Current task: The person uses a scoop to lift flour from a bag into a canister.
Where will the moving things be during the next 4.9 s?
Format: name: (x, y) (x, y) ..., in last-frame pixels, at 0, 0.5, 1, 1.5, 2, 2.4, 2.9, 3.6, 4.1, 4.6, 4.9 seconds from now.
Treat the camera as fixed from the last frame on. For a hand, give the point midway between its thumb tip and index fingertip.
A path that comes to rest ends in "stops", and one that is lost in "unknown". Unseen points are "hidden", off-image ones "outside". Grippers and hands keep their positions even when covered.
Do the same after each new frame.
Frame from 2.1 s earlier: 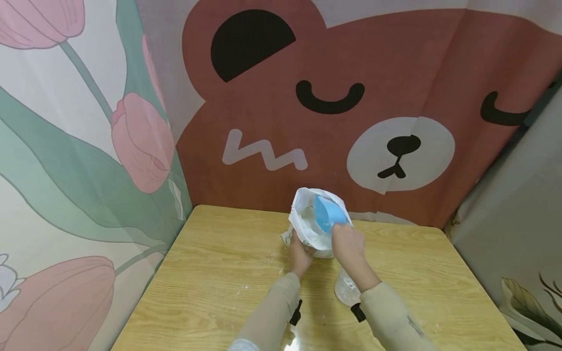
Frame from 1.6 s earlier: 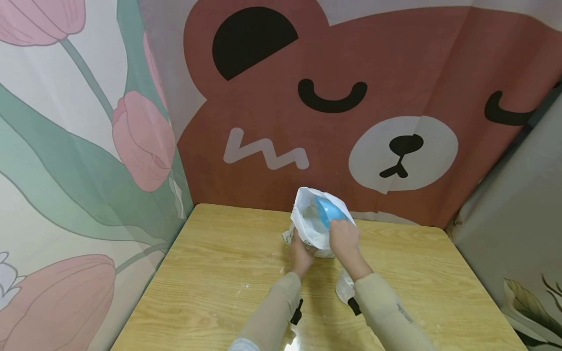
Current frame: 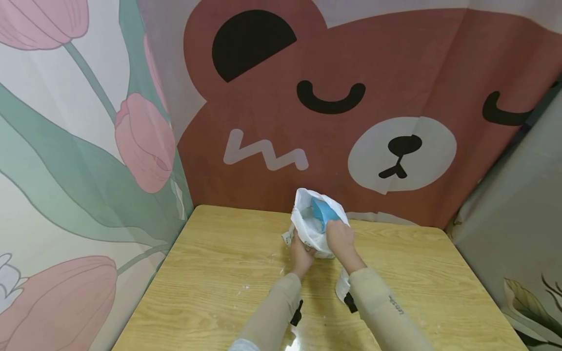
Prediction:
blue plastic scoop: (326, 214) (324, 214) (322, 215) (321, 216) (321, 219) (322, 219) (324, 221) (326, 221) (329, 224) (332, 224) (335, 225)
right hand: (334, 231) (332, 231) (329, 231) (328, 230) (327, 227) (326, 228) (329, 227) (334, 229) (339, 231) (344, 233) (347, 237)

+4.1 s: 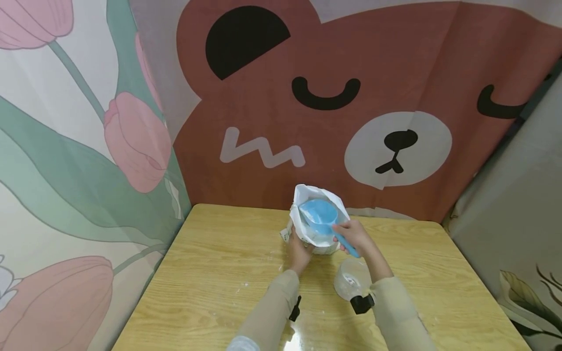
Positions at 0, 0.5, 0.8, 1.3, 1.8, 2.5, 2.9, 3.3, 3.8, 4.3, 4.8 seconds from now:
blue plastic scoop: (326, 220) (329, 220) (332, 222) (339, 226) (353, 240) (376, 256) (383, 268) (386, 274) (386, 274) (384, 274) (380, 269)
right hand: (335, 227) (341, 229) (344, 233) (354, 239) (369, 252) (394, 273) (402, 281) (400, 286) (400, 287) (398, 286) (396, 282)

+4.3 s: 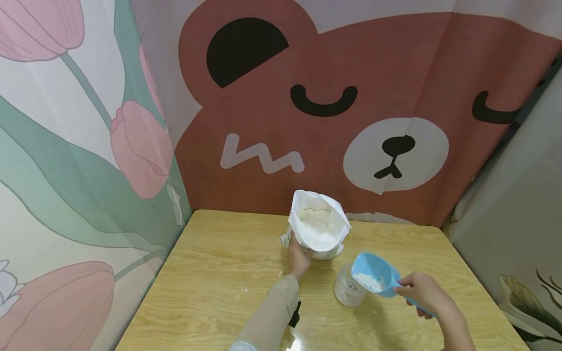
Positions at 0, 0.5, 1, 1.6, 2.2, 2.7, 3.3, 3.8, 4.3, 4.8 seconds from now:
blue plastic scoop: (383, 278) (379, 273) (376, 270) (374, 269) (373, 267) (375, 268) (375, 277) (385, 264) (383, 259) (384, 247)
right hand: (398, 289) (395, 285) (390, 282) (388, 281) (387, 282) (389, 284) (390, 294) (398, 281) (398, 276) (398, 266)

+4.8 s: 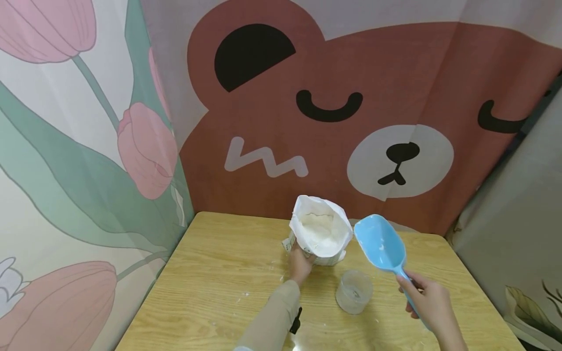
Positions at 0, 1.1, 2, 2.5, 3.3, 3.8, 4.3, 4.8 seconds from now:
blue plastic scoop: (387, 253) (343, 238) (331, 228) (326, 223) (328, 221) (326, 220) stops
right hand: (402, 274) (360, 257) (343, 248) (340, 241) (342, 237) (338, 233) stops

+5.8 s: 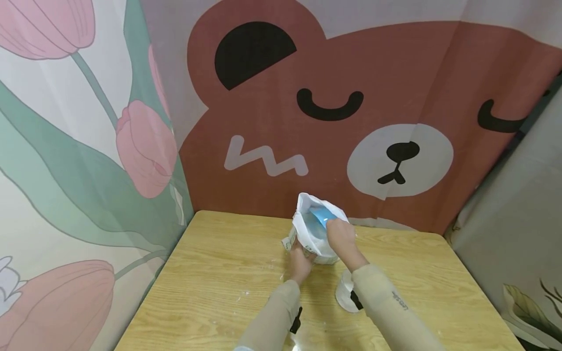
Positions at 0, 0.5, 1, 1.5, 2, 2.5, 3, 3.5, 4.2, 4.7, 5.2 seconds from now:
blue plastic scoop: (324, 217) (324, 219) (322, 220) (322, 221) (321, 221) (323, 225) (324, 224) (324, 225) (330, 227) (334, 230) (336, 232)
right hand: (334, 231) (331, 233) (333, 232) (332, 234) (329, 235) (332, 235) (333, 235) (333, 236) (341, 237) (347, 241) (350, 246)

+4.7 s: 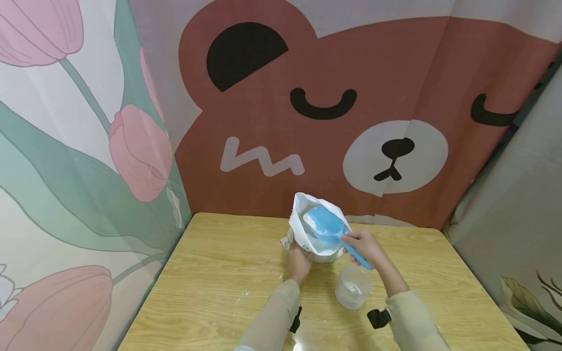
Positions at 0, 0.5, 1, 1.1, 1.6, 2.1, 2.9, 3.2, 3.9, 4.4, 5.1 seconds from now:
blue plastic scoop: (330, 228) (332, 231) (340, 236) (343, 237) (358, 247) (380, 255) (390, 267) (392, 273) (388, 283) (382, 279) (376, 271)
right hand: (344, 239) (347, 244) (357, 250) (360, 251) (375, 260) (397, 269) (411, 282) (410, 286) (402, 294) (403, 286) (395, 282)

